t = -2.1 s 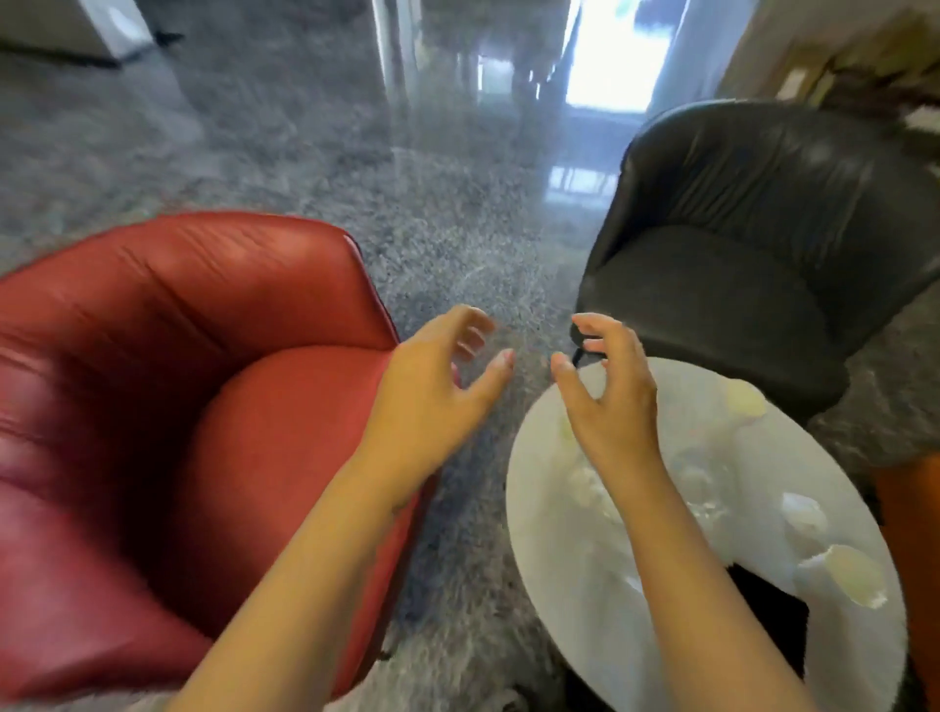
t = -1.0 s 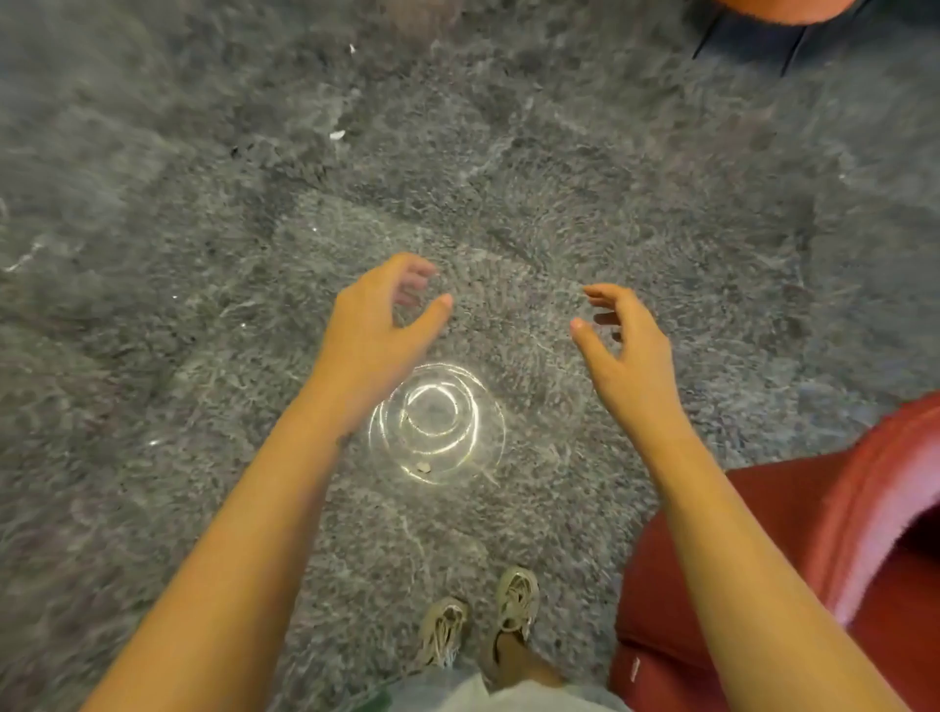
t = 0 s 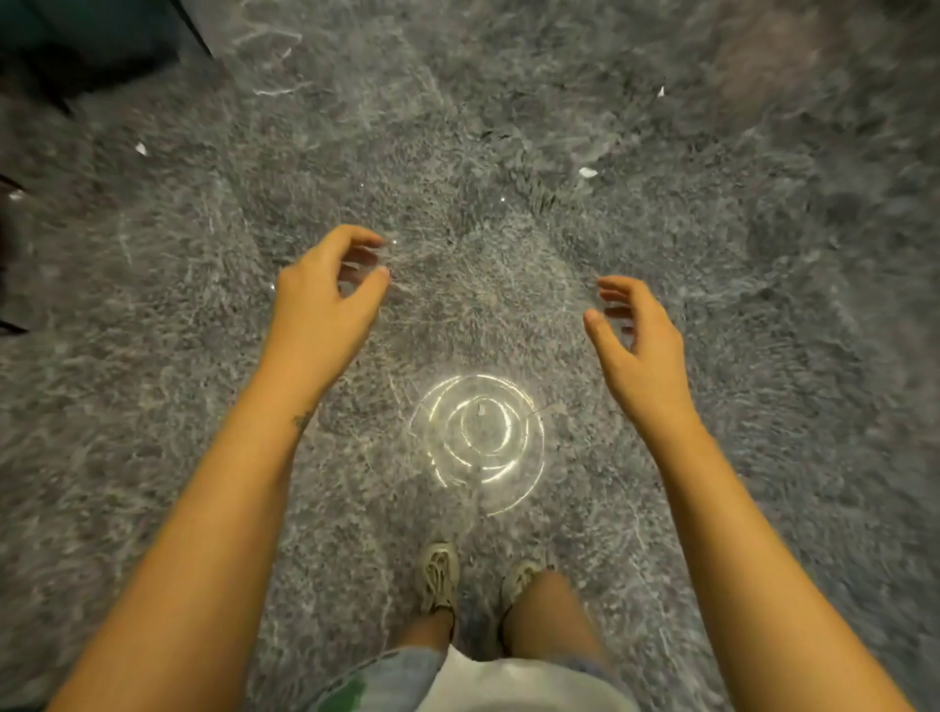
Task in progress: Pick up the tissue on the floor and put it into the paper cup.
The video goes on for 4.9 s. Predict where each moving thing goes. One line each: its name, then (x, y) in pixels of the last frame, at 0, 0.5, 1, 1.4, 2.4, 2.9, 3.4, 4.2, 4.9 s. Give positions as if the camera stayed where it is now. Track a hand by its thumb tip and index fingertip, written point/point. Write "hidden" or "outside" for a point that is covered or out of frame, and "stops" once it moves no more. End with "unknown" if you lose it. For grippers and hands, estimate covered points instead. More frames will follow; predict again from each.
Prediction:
triangular white paper scrap: (661, 91) (661, 91) (661, 91) (661, 91) (661, 91) (661, 91) (661, 91) (663, 95) (660, 46)
left hand: (383, 266)/(388, 245) (574, 44)/(572, 26) outside outside outside outside (690, 25)/(679, 29) (665, 69)/(658, 66) (665, 45)/(655, 46)
right hand: (585, 308)/(594, 277) (710, 90)/(714, 70) outside outside outside outside (683, 48)/(675, 43) (662, 99)/(654, 94) (656, 49)/(661, 42)

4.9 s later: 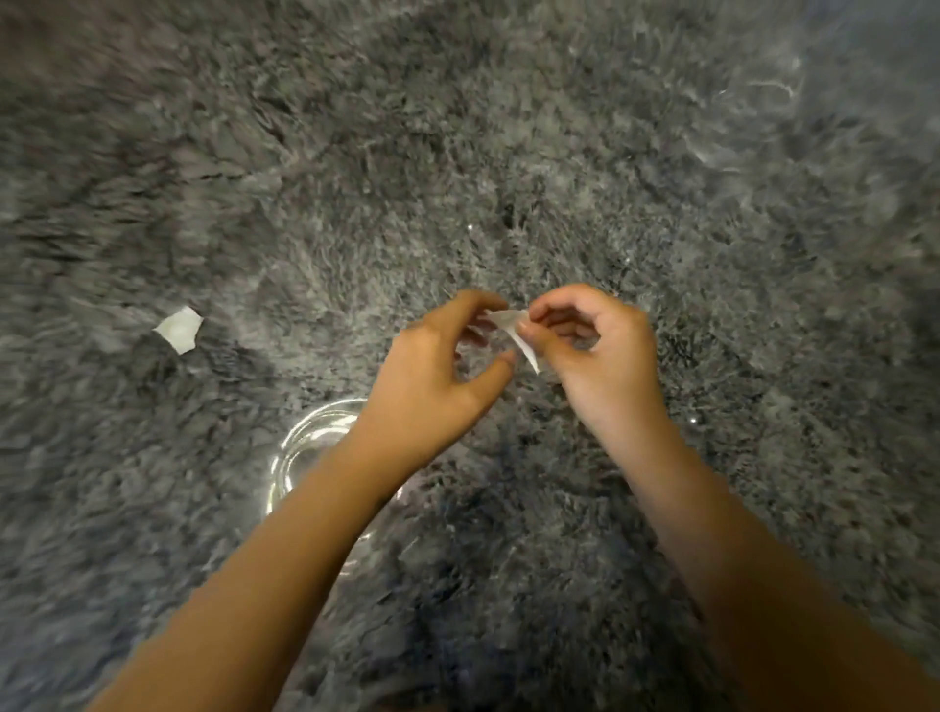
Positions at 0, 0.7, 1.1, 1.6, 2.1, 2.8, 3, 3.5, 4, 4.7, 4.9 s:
triangular white paper scrap: (514, 330) hidden outside outside outside outside outside hidden hidden hidden hidden
large white paper scrap: (179, 329) (179, 329) (179, 329) (179, 329) (182, 347) (184, 359) (79, 313) hidden hidden hidden hidden

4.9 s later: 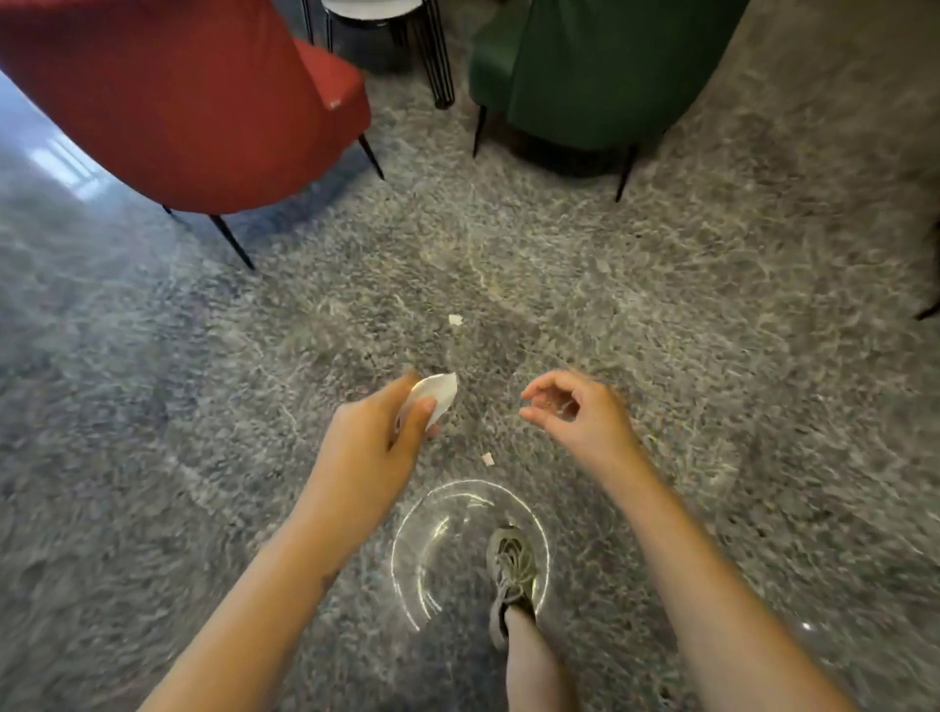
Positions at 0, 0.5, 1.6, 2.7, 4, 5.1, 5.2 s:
large white paper scrap: (433, 395) (446, 380) (421, 282) (412, 211) (405, 18) outside outside
tiny white paper scrap: (488, 460) (488, 460) (428, 278) hidden hidden hidden hidden
small white paper scrap: (455, 320) (455, 320) (455, 320) (455, 320) (413, 21) hidden hidden
left hand: (427, 393)/(420, 395) (447, 377)/(448, 377) (427, 272)/(439, 282) (414, 205)/(418, 207) outside/(415, 17) outside outside
right hand: (517, 414)/(523, 402) (476, 441)/(476, 429) (420, 281)/(431, 277) (449, 283)/(455, 274) (406, 8)/(415, 9) outside outside

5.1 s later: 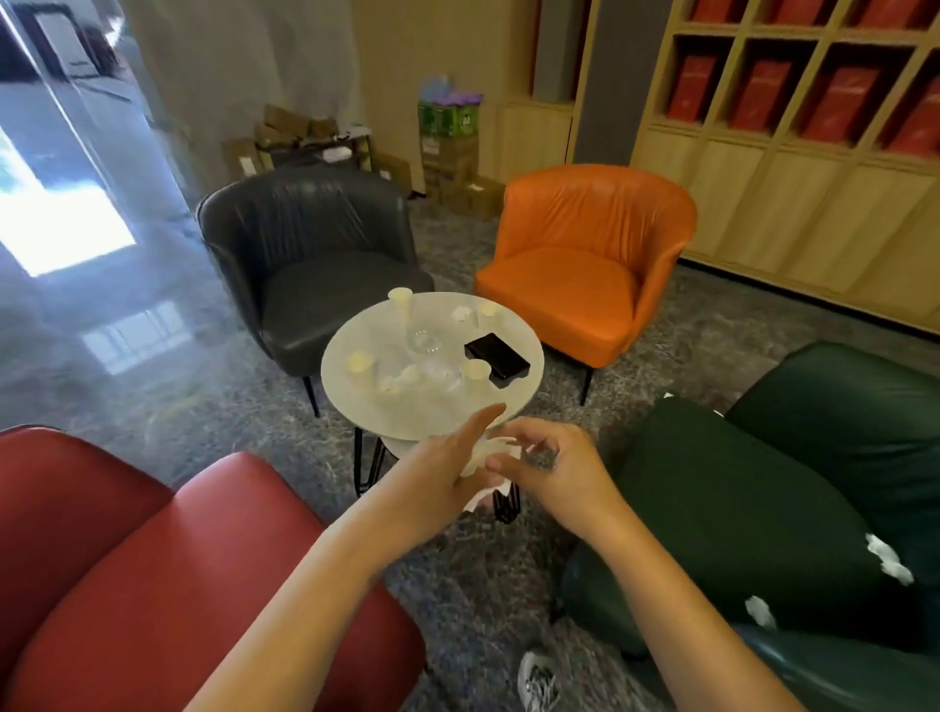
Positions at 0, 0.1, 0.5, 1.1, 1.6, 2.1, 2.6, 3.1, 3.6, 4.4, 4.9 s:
large white paper scrap: (491, 461) (492, 420) (493, 327) (469, 376) (478, 377) (478, 377) (478, 377) (478, 377) hidden hidden hidden
bunch of crumpled white tissues: (413, 380) (413, 380) (413, 380) (413, 380) (413, 380) (413, 380) (414, 381) (413, 379) (444, 339) (472, 380) (470, 374)
left hand: (507, 463)/(510, 393) (510, 420)/(512, 363) (483, 324)/(477, 303) (466, 370)/(458, 353) (466, 372)/(458, 354) (409, 379)/(393, 360) (400, 386)/(404, 380) (406, 377)/(404, 374) (423, 337)/(430, 328) (486, 382)/(467, 356) (474, 383)/(464, 358)
right hand: (482, 453)/(475, 439) (487, 410)/(482, 401) (497, 320)/(497, 317) (469, 375)/(472, 365) (468, 365)/(474, 355) (410, 380)/(420, 356) (408, 385)/(408, 377) (412, 383)/(408, 374) (439, 339)/(440, 329) (474, 368)/(474, 370) (469, 372)/(468, 381)

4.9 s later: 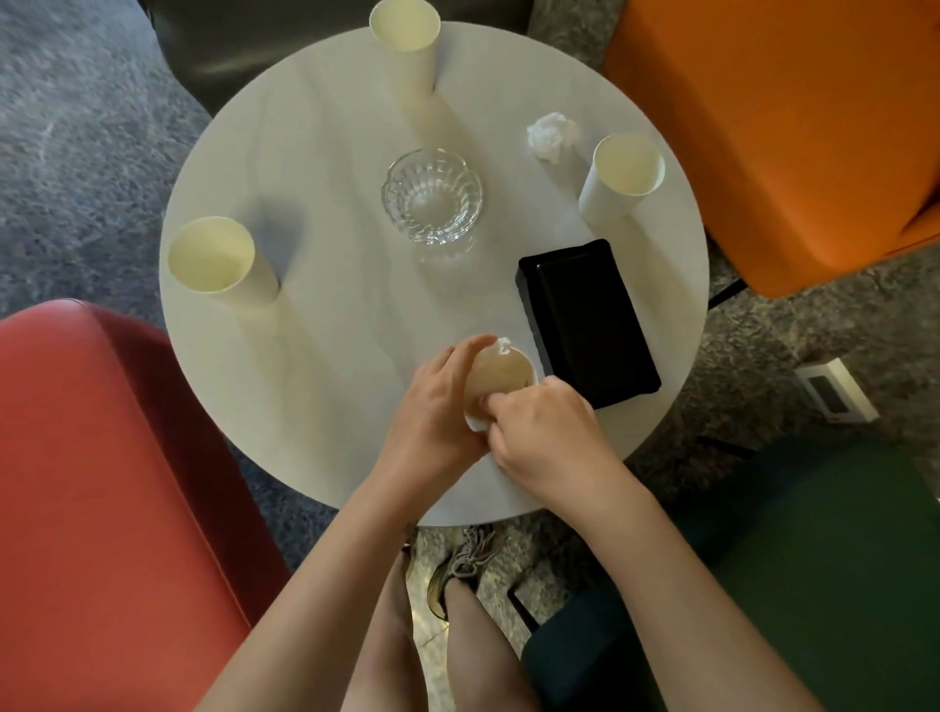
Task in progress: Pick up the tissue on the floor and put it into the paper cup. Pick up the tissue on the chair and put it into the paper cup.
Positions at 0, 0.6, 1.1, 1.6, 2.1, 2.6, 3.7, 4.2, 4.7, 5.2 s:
white paper cup: (499, 383) (387, 297) (388, 283) stops
bunch of crumpled white tissues: (501, 376) (388, 291) hidden hidden hidden hidden hidden hidden hidden hidden
small crumpled white tissue: hidden hidden hidden outside outside outside outside (927, 697) outside outside
left hand: (497, 423)/(497, 339) (413, 325)/(367, 262) (492, 228)/(462, 168) outside outside outside outside outside outside outside
right hand: (491, 401)/(485, 405) (502, 356)/(457, 329) (522, 248)/(526, 221) outside outside outside outside outside outside outside

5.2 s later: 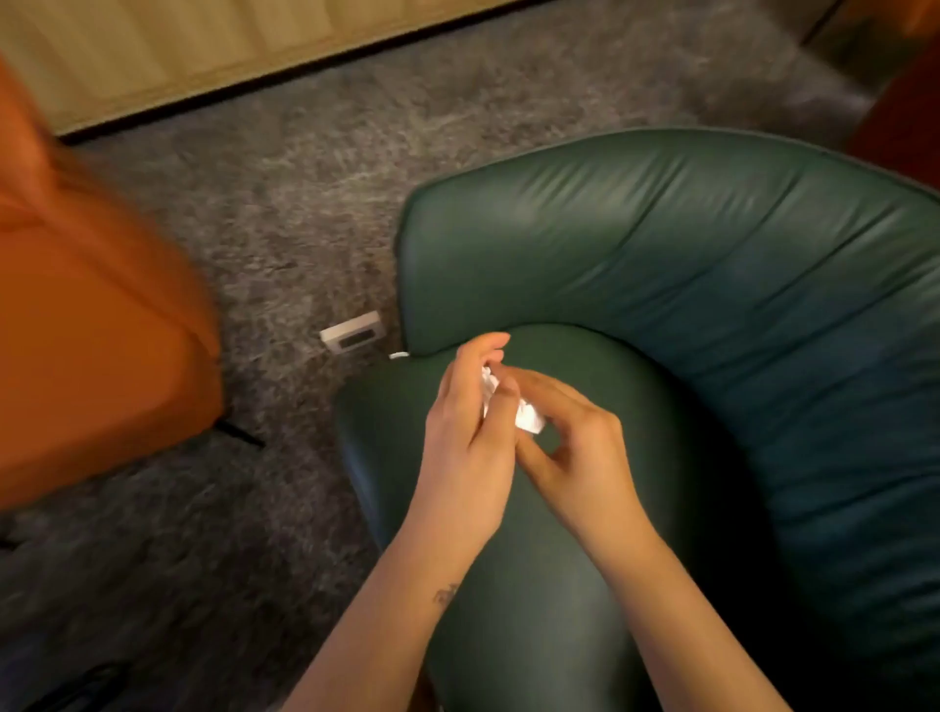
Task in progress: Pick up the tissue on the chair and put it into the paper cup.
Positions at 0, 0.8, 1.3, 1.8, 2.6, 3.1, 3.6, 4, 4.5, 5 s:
small crumpled white tissue: (492, 389) outside outside outside hidden hidden hidden hidden hidden hidden
twisted white tissue: (527, 415) hidden outside outside hidden hidden hidden hidden hidden hidden

